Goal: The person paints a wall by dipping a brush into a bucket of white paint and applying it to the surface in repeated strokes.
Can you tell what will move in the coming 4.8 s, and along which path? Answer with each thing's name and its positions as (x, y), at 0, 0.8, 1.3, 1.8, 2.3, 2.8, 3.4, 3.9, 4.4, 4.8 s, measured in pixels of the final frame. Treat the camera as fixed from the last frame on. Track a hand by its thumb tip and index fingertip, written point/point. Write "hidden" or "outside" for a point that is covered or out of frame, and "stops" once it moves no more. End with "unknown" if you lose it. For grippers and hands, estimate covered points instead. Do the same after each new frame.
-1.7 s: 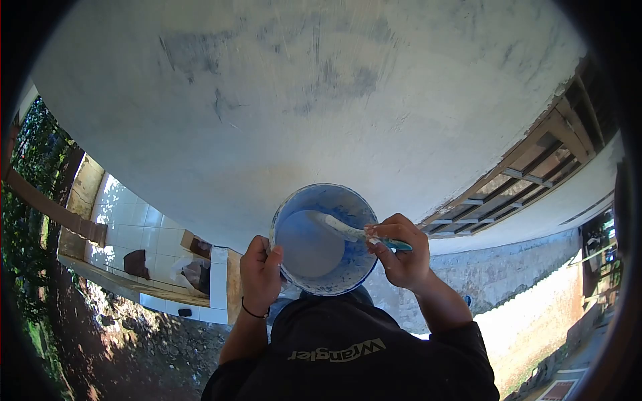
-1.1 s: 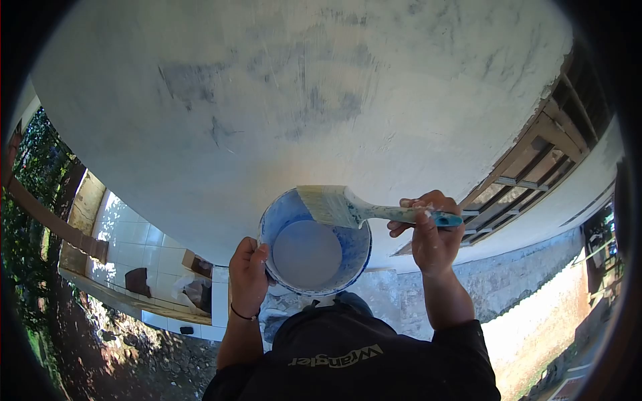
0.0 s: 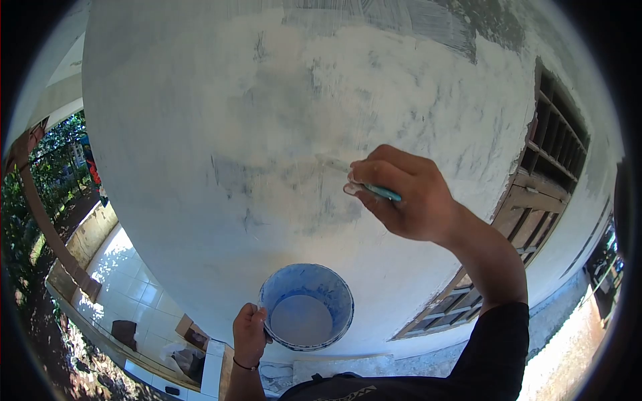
blue paint bucket: (306, 307) (303, 313) (310, 316) (310, 319) (309, 322) (320, 318) (315, 314) (322, 321) (328, 322) (334, 323)
paintbrush with teal handle: (349, 172) (332, 176) (275, 176) (253, 94) (284, 244) (364, 2) (392, 18) (350, 222) (367, 338) (340, 340)
left hand: (261, 308)/(259, 321) (259, 315)/(257, 328) (268, 319)/(266, 331) unknown
right hand: (358, 194)/(358, 182) (340, 196)/(340, 184) (262, 228)/(262, 223) (238, 103)/(234, 83) (288, 268)/(288, 262) (363, 22)/(372, 12) (382, 2)/outside (350, 250)/(358, 243) (379, 363)/(372, 344) (357, 360)/(344, 346)

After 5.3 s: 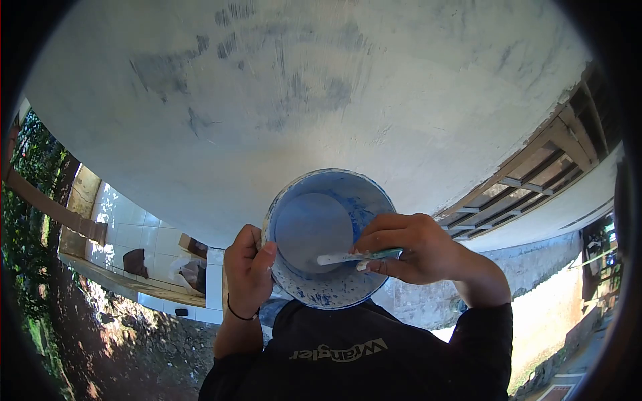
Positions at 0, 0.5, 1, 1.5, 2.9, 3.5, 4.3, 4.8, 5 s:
blue paint bucket: (330, 239) (354, 225) (360, 210) (360, 209) (330, 206) (268, 129) (267, 170) (266, 177) (273, 182)
paintbrush with teal handle: (357, 257) (438, 157) (399, 207) (378, 209) (372, 182) (401, 2) hidden outside hidden
left hand: (271, 239)/(264, 252) (291, 223)/(279, 243) (313, 216)/(305, 234) (323, 220)/(318, 235) (264, 204)/(254, 223) (131, 86)/(165, 103) (165, 144)/(173, 172) (188, 161)/(188, 184) (201, 164)/(200, 187)
right hand: (369, 273)/(359, 254) (523, 135)/(511, 125) (410, 219)/(412, 207) (386, 218)/(386, 208) (403, 174)/(402, 164) (539, 12)/outside unknown

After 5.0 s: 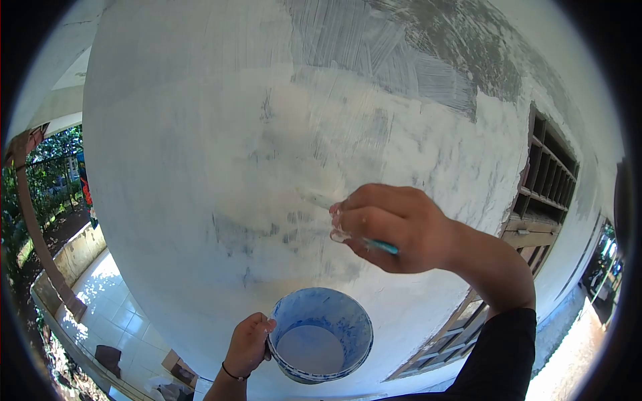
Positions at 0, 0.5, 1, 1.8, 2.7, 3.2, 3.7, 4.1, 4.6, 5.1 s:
blue paint bucket: (320, 335) (325, 334) (338, 343) (343, 349) (356, 352) (366, 353) (364, 360) (368, 353) (359, 367) (360, 357)
paintbrush with teal handle: (338, 215) (348, 23) (350, 213) (352, 190) (395, 206) (431, 123) (383, 283) (424, 167) (380, 291) (447, 157)
left hand: (270, 320)/(268, 334) (279, 322)/(276, 335) (295, 330)/(292, 341) (298, 337)/(296, 348) (309, 341)/(308, 351) (321, 342)/(318, 353) (322, 347)/(318, 357) (327, 346)/(321, 357) (320, 357)/(314, 368) (319, 354)/(313, 364)
right hand: (344, 234)/(348, 228) (346, 39)/(351, 27) (360, 233)/(361, 221) (354, 236)/(354, 233) (390, 248)/(399, 243) (425, 122)/(432, 107) (385, 317)/(389, 315) (421, 174)/(427, 160) (375, 327)/(379, 328) (440, 158)/(450, 147)

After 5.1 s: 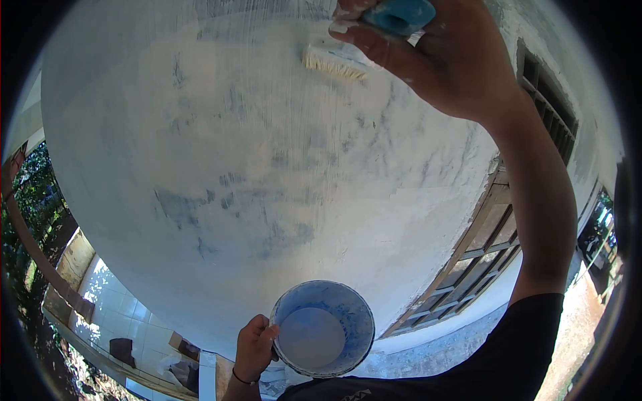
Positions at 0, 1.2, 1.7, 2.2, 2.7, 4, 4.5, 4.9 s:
blue paint bucket: (322, 329) (305, 336) (300, 341) (319, 332) (322, 328) (310, 326) (311, 330) (321, 331)
paintbrush with teal handle: (356, 48) (327, 159) (328, 309) (333, 344) (327, 338) (324, 328) (317, 324) (325, 325)
left hand: (275, 325)/(269, 336) (264, 338)/(257, 347) (264, 343)/(255, 351) (282, 339)/(271, 342) (293, 344)/(279, 343) (284, 341)/(275, 347) (287, 345)/(278, 350) (300, 344)/(291, 347)
right hand: (347, 53)/(354, 30) (335, 215)/(334, 213) (331, 333)/(332, 331) (348, 367)/(338, 357) (347, 354)/(332, 347) (332, 336)/(334, 338) (322, 338)/(324, 338) (325, 338)/(330, 338)

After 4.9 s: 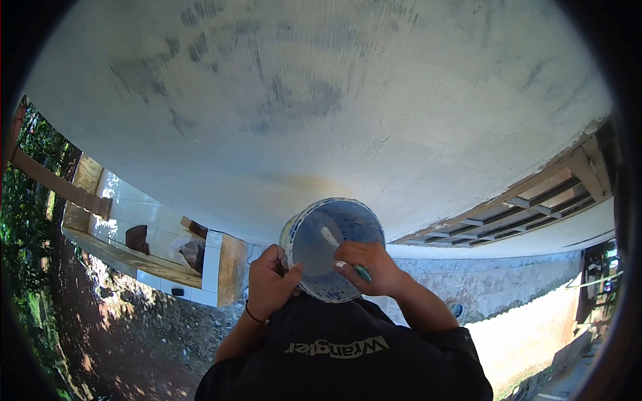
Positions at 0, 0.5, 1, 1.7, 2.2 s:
blue paint bucket: (332, 250) (333, 248) (344, 241) (344, 232) (299, 210)
paintbrush with teal handle: (338, 247) (359, 249) (406, 226) (597, 120) hidden
left hand: (300, 264)/(288, 267) (297, 260)/(283, 264) (284, 241)/(267, 248) (185, 159)/(197, 184) (171, 181)/(175, 203)
right hand: (335, 267)/(341, 267) (379, 247)/(379, 260) (493, 215)/(462, 232) unknown

